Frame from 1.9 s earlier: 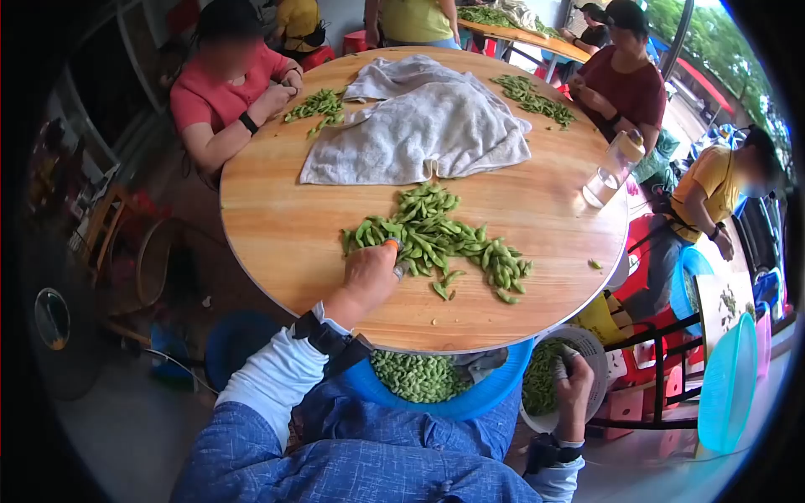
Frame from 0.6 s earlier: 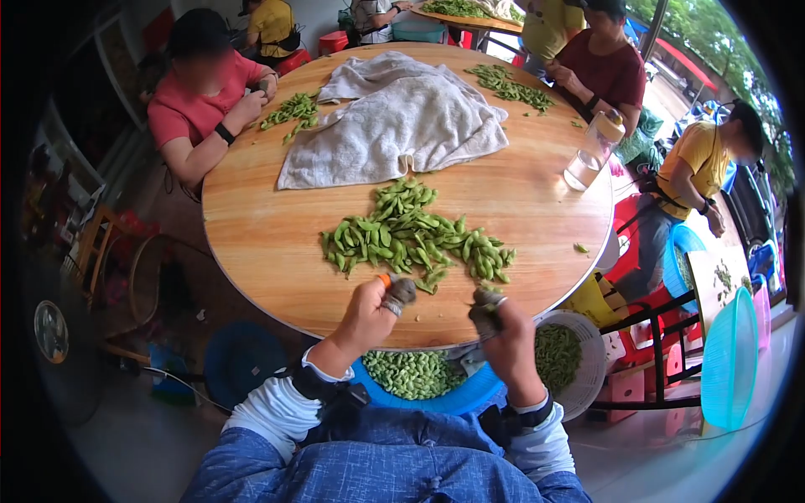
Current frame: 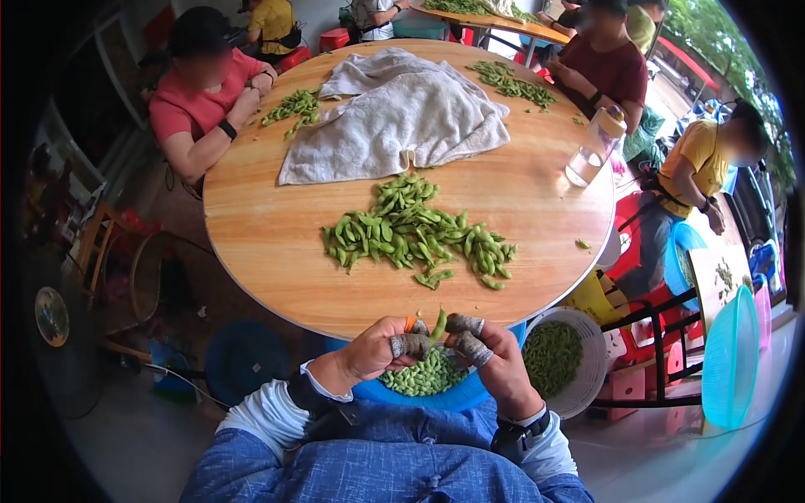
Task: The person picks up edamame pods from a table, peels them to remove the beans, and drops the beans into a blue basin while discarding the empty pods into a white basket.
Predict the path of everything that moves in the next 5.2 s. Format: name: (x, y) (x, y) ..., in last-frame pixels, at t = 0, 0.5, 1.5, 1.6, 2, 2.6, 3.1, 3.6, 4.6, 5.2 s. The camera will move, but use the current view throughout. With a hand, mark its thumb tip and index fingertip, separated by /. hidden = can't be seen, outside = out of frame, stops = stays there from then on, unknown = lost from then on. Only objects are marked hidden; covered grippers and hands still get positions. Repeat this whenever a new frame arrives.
green edamame pod: (439, 326) (442, 343) (447, 339) (446, 339) (448, 338) (441, 335) (437, 337) (435, 340) (428, 351) (428, 363)
left hand: (423, 339)/(424, 349) (429, 356)/(423, 364) (438, 350)/(434, 358) (450, 363)/(434, 347) (434, 353)/(446, 343) (440, 350)/(442, 343) (431, 350)/(427, 355) (441, 357)/(436, 359) (427, 362)/(428, 354) (419, 364)/(431, 357)
right hand: (462, 339)/(451, 322) (462, 345)/(445, 349) (459, 342)/(447, 342) (457, 342)/(448, 338) (453, 349)/(443, 339) (448, 346)/(439, 338) (442, 350)/(436, 342) (443, 351)/(436, 347) (438, 365)/(429, 358) (445, 375)/(443, 369)

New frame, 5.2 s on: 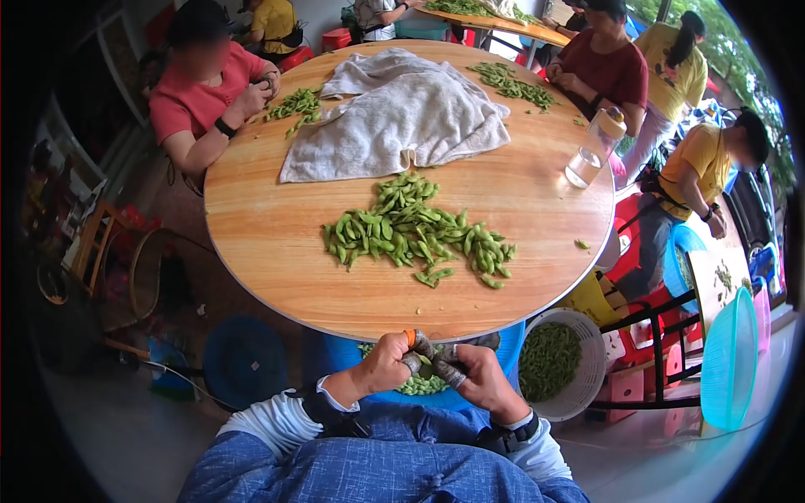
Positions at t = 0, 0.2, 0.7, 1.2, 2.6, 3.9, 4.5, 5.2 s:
green edamame pod: (428, 361) (490, 356) hidden hidden hidden hidden hidden hidden
green edamame pod: hidden hidden hidden (440, 320) (449, 339) (443, 340) (437, 350) (424, 345)
left hand: (418, 361)/(430, 355) (426, 374)/(440, 365) (411, 253)/(416, 246) (433, 321)/(429, 330) (446, 336)/(438, 347) (429, 339)/(435, 347) (429, 348)/(424, 357) (425, 353)/(437, 337)
right hand: (444, 373)/(442, 367) (494, 361)/(492, 350) (522, 350)/(523, 344) (459, 337)/(448, 325) (463, 347)/(454, 347) (450, 351)/(443, 340) (452, 353)/(442, 345) (430, 354)/(424, 339)

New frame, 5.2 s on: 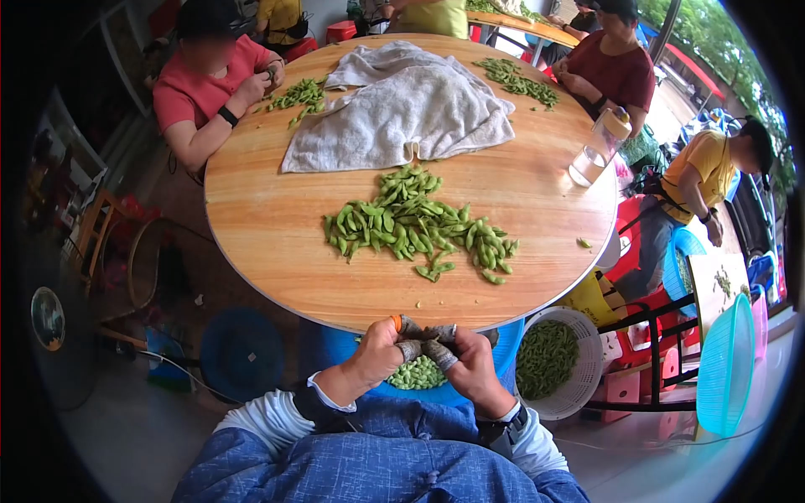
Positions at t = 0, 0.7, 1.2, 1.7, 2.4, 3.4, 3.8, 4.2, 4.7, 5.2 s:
green edamame pod: (424, 340) (436, 359) hidden hidden hidden hidden hidden hidden hidden hidden
green edamame pod: hidden hidden hidden (453, 288) (456, 325) (457, 331) (453, 327) (439, 329) (441, 335) (435, 344)
left hand: (425, 348)/(437, 331) (432, 367)/(443, 359) (439, 267)/(431, 262) (451, 290)/(447, 289) (451, 325)/(449, 326) (453, 335)/(453, 339) (448, 335)/(446, 329) (427, 311)/(438, 335) (441, 343)/(438, 343) (425, 349)/(444, 338)
right hand: (429, 349)/(424, 334) (447, 361)/(441, 348) (566, 358)/(568, 349) (480, 320)/(477, 302) (467, 326)/(457, 319) (466, 333)/(457, 328) (466, 329)/(454, 321) (457, 339)/(447, 327) (450, 339)/(440, 336) (453, 349)/(448, 340)

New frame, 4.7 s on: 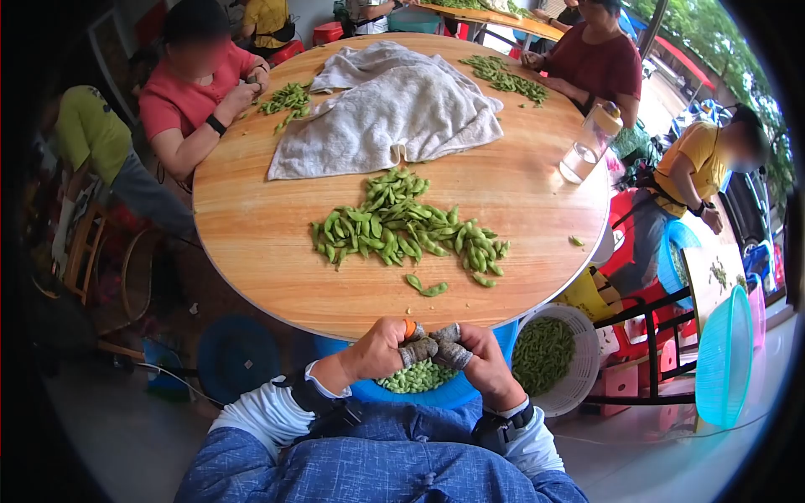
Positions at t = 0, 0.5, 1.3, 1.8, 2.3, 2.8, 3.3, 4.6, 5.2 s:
left hand: (432, 350)/(429, 350) (416, 356)/(435, 344) (430, 259)/(428, 254) (441, 340)/(438, 340) (437, 346)/(434, 350) (421, 356)/(430, 330) (432, 339)/(436, 345) (436, 341)/(429, 353) (434, 349)/(434, 356)
right hand: (440, 346)/(430, 343) (444, 355)/(438, 346) (492, 329)/(494, 312) (456, 341)/(446, 333) (455, 349)/(446, 340) (454, 342)/(446, 332) (445, 349)/(442, 339) stops

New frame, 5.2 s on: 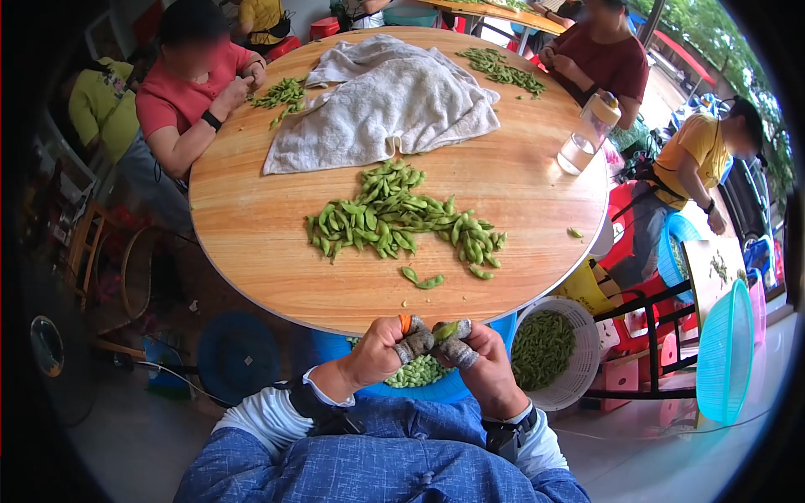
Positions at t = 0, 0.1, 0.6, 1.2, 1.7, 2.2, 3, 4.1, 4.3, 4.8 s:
green edamame pod: (445, 331) (445, 328) (443, 330) (437, 324) (438, 322) (442, 323) (441, 332) (426, 335) (429, 331) (463, 333)
left hand: (430, 342)/(430, 349) (431, 342)/(431, 349) (432, 353)/(434, 337) (431, 333)/(430, 324) (427, 340)/(426, 335) (406, 348)/(418, 329) (423, 331)/(433, 346) (414, 342)/(425, 341) (422, 338)/(422, 329) (411, 349)/(428, 347)
right hand: (447, 344)/(438, 335) (445, 342)/(437, 334) (446, 341)/(440, 331) (437, 341)/(434, 330) (440, 336)/(435, 331) (444, 334)/(436, 332) (441, 347)/(436, 341) (434, 342)/(431, 337) (432, 342)/(427, 337) (473, 338)/(467, 331)

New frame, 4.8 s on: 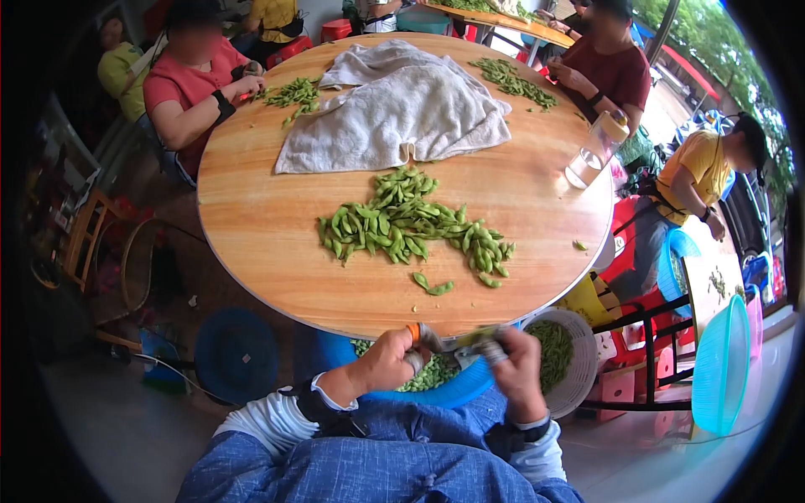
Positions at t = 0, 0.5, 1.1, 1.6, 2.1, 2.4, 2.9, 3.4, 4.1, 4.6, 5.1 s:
green edamame pod: hidden hidden hidden (442, 313) (451, 326) (454, 339) (456, 341) (450, 337) (449, 340) (451, 340) (440, 345)
left hand: (421, 353)/(438, 351) (426, 355)/(431, 344) (406, 244)/(410, 238) (437, 307)/(438, 306) (429, 335)/(430, 319) (419, 349)/(426, 337) (421, 352)/(426, 343) (421, 353)/(424, 344) (437, 346)/(434, 345) (443, 346)/(438, 349) (445, 352)/(437, 342)
right hand: (483, 343)/(477, 337) (459, 323)/(457, 309) (574, 332)/(579, 317) (461, 316)/(452, 293) (471, 330)/(462, 315) (473, 342)/(459, 338) (472, 343)/(460, 343) (464, 335)/(455, 329) (462, 345)/(451, 337) stops

